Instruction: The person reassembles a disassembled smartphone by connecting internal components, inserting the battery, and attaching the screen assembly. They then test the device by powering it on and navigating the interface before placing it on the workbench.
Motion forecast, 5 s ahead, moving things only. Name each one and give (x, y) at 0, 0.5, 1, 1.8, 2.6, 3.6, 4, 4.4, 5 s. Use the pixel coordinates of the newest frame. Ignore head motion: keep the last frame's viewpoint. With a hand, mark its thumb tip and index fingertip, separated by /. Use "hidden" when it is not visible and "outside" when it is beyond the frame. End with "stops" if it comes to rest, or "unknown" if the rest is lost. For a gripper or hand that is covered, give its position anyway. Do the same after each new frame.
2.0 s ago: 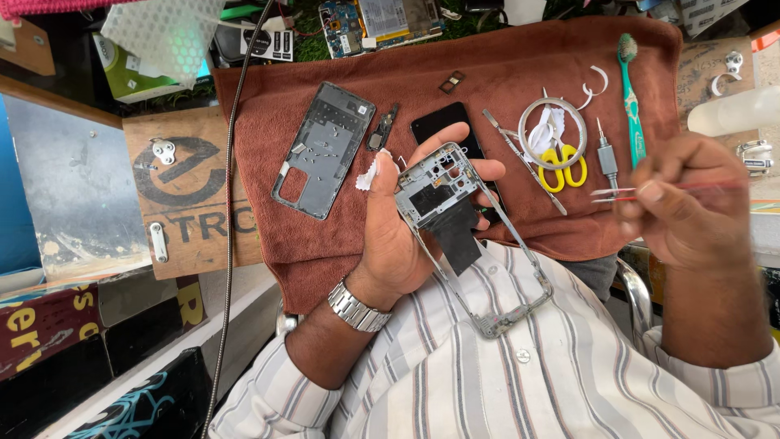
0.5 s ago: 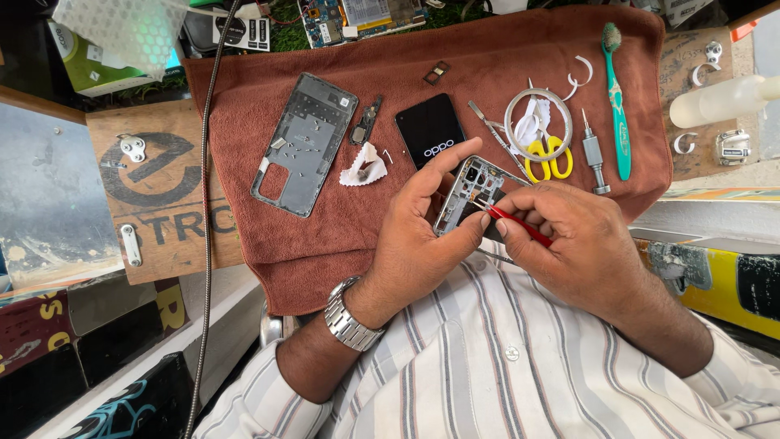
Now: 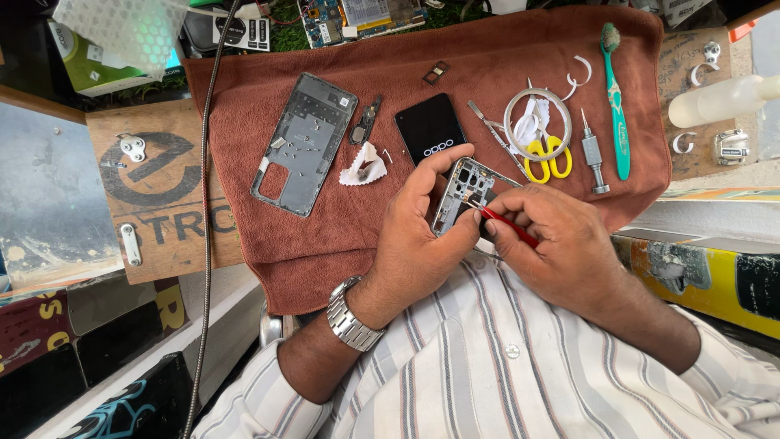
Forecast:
grey phone midframe: (500, 216) (500, 214) (500, 213) (501, 207) (501, 206) (505, 205) (489, 192) (486, 192) (470, 175)
red tweezers: (522, 233) (517, 233) (522, 233) (521, 234) (518, 233) (532, 218) (558, 215) (582, 213) (520, 206)
left hand: (477, 217)/(471, 149) (475, 216)/(465, 152) (481, 216)/(471, 153) (481, 214)/(467, 152) (478, 211)/(460, 152) (479, 212)/(466, 156) (444, 194)/(435, 138) (452, 191)/(447, 166) (446, 181)/(443, 158)
right hand: (492, 226)/(493, 211) (488, 226)/(491, 212) (493, 226)/(497, 211) (489, 223)/(494, 213) (486, 220)/(493, 212) (498, 208)/(507, 196) (472, 248)/(490, 214) (517, 193)/(534, 183) (488, 196)/(492, 176)

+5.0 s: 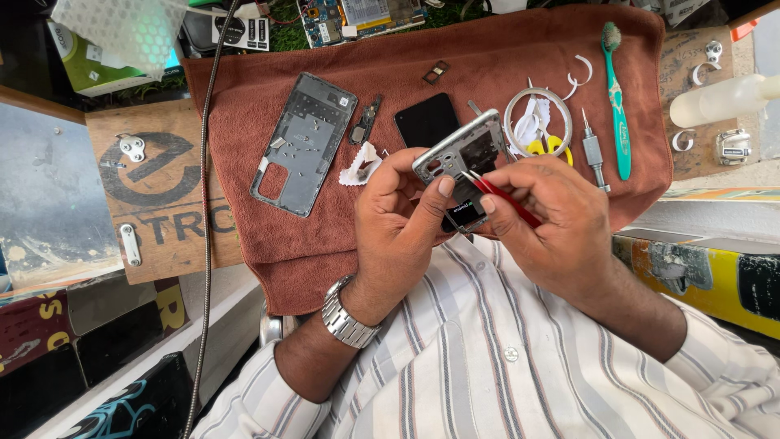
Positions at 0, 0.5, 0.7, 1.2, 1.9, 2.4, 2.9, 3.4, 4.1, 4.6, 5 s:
grey phone midframe: (469, 177) (472, 180) (471, 180) (469, 177) (470, 178) (476, 181) (474, 185) (478, 190) stops
left hand: (445, 183)/(442, 160) (448, 188)/(444, 168) (448, 189)/(444, 171) (462, 198)/(456, 185) (462, 196)/(455, 194) (463, 202)/(453, 197) (500, 261)/(497, 245) (496, 262)/(497, 246) (496, 256)/(494, 249) stops
right hand: (487, 198)/(492, 178) (471, 200)/(477, 183) (473, 202)/(479, 184) (486, 207)/(486, 196) (480, 210)/(480, 199) (481, 215)/(488, 204) (516, 226)/(520, 210) (522, 224)/(520, 207) (517, 229)/(520, 216) (511, 231)/(517, 220) (508, 232)/(515, 218)

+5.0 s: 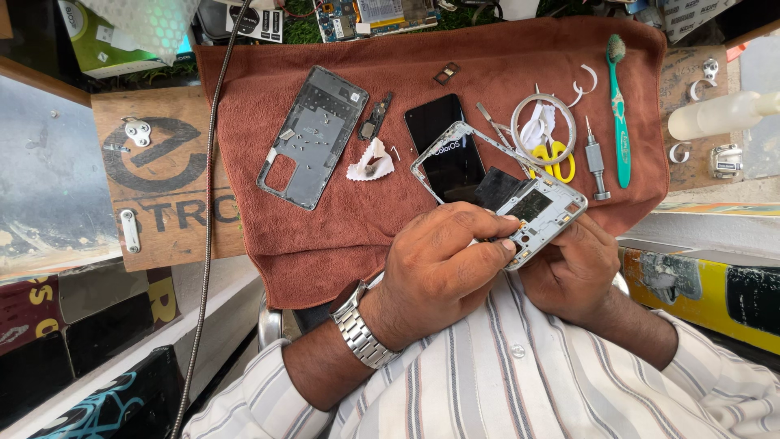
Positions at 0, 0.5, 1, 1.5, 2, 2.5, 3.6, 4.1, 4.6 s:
grey phone midframe: (497, 193) (491, 183) (444, 192) (470, 185) (409, 236) (479, 256) stops
red tweezers: hidden hidden hidden hidden (603, 309) (607, 306) (703, 291) (650, 275) (643, 266)
left hand: (507, 257)/(507, 251) (508, 264)/(510, 251) (494, 232)/(514, 210) (462, 209)/(466, 191) (383, 174)/(410, 152) (420, 190)/(481, 187) (436, 197)/(519, 219) (436, 197)/(516, 230) (442, 198)/(518, 226)
right hand: (519, 234)/(527, 220) (528, 232)/(535, 216) (523, 208)/(528, 210) (522, 247)/(540, 209) outside/(644, 421) outside/(620, 414) (659, 266)/(610, 225) (579, 242)/(600, 222) (552, 237)/(572, 218)

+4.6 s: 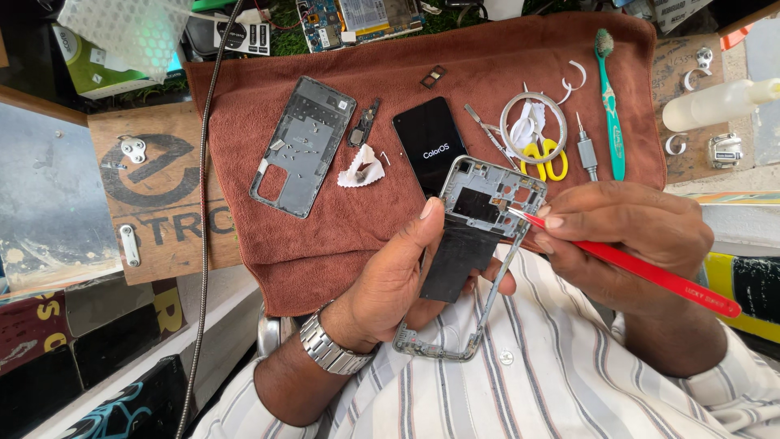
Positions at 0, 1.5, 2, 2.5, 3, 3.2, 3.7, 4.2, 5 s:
red tweezers: (626, 261) (572, 271) (583, 255) (574, 268) (570, 262) (577, 255) (583, 249) (587, 234) (604, 245)
right hand: (537, 236)/(555, 216) (527, 240)/(537, 228) (534, 232)/(544, 213) (533, 243)/(537, 227) (536, 244)/(546, 223) (547, 239)/(552, 216) (552, 235)/(554, 214) (564, 226)/(553, 210) (574, 237)/(563, 221)

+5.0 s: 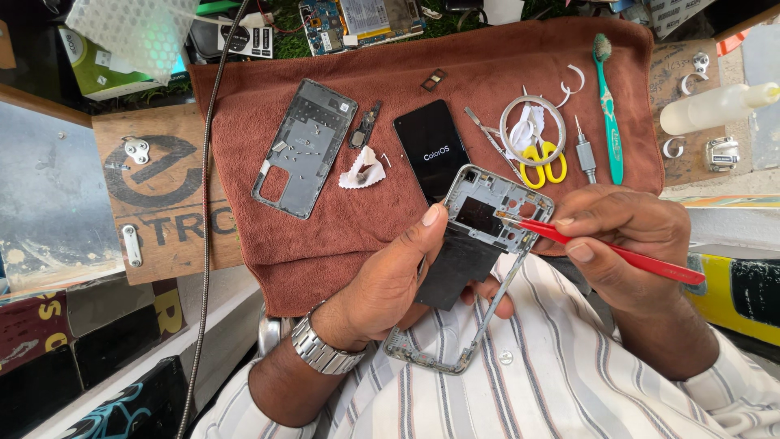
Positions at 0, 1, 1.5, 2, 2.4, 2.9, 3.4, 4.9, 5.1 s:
grey phone midframe: (467, 267) (450, 210) (480, 202) (484, 207) (482, 206) (473, 202) (464, 197) (463, 185) (464, 186)
red tweezers: (607, 249) (573, 123) stops
translucent squeeze bottle with yellow nozzle: (713, 110) (713, 110) (713, 110) (713, 110) (713, 110) (713, 110) (713, 110) (526, 261) (523, 259)
left hand: (429, 209)/(500, 240) (445, 207)/(419, 108) (471, 202)/(489, 138) (517, 214)/(498, 166) (509, 202)/(499, 184) (486, 179)/(480, 176) (470, 170)/(468, 169) (473, 198)/(452, 178) (469, 197)/(450, 177)
right hand: (576, 241)/(565, 225) (552, 165)/(536, 143) (536, 198)/(517, 174) (528, 230)/(521, 192) (526, 232)/(524, 201) (575, 204)/(559, 169) (700, 139)/outside (522, 286)/(514, 216) (520, 284)/(517, 214)

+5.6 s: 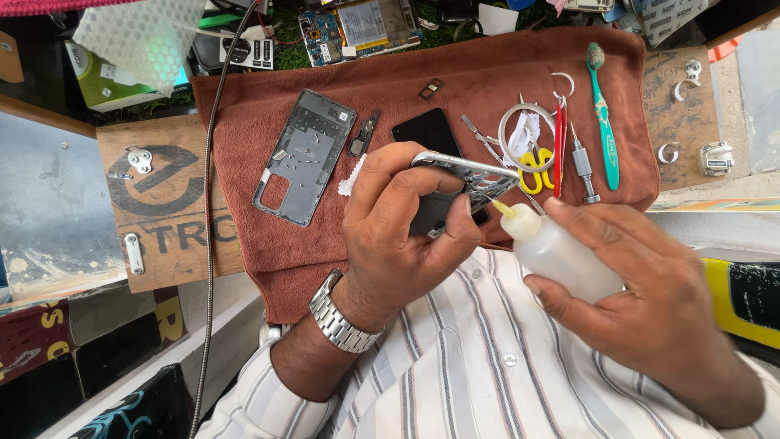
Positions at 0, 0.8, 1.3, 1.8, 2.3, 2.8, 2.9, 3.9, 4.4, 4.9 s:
grey phone midframe: (456, 195) (450, 190) (445, 192) (425, 204) (432, 195) (454, 192) (455, 193) (491, 197) (487, 198) (466, 197)
translucent squeeze bottle with yellow nozzle: (563, 256) (587, 241) (580, 234) (727, 119) (731, 122) stops
left hand: (461, 201)/(447, 182) (455, 199)/(442, 181) (448, 190)/(433, 175) (416, 159)/(416, 151) (420, 162)/(420, 144) (437, 178)/(437, 143) (445, 175)/(445, 149) (476, 211)/(478, 204) (471, 208)/(473, 200) (448, 182)/(442, 165)
right hand: (531, 283)/(557, 202) (554, 266)/(581, 191) (551, 257)/(582, 179) (736, 115)/(744, 100) (708, 139)/(758, 130) (546, 172)/(552, 144) (500, 180)/(511, 136) (504, 185)/(514, 184) (500, 188)/(511, 186) (498, 194)/(507, 192)

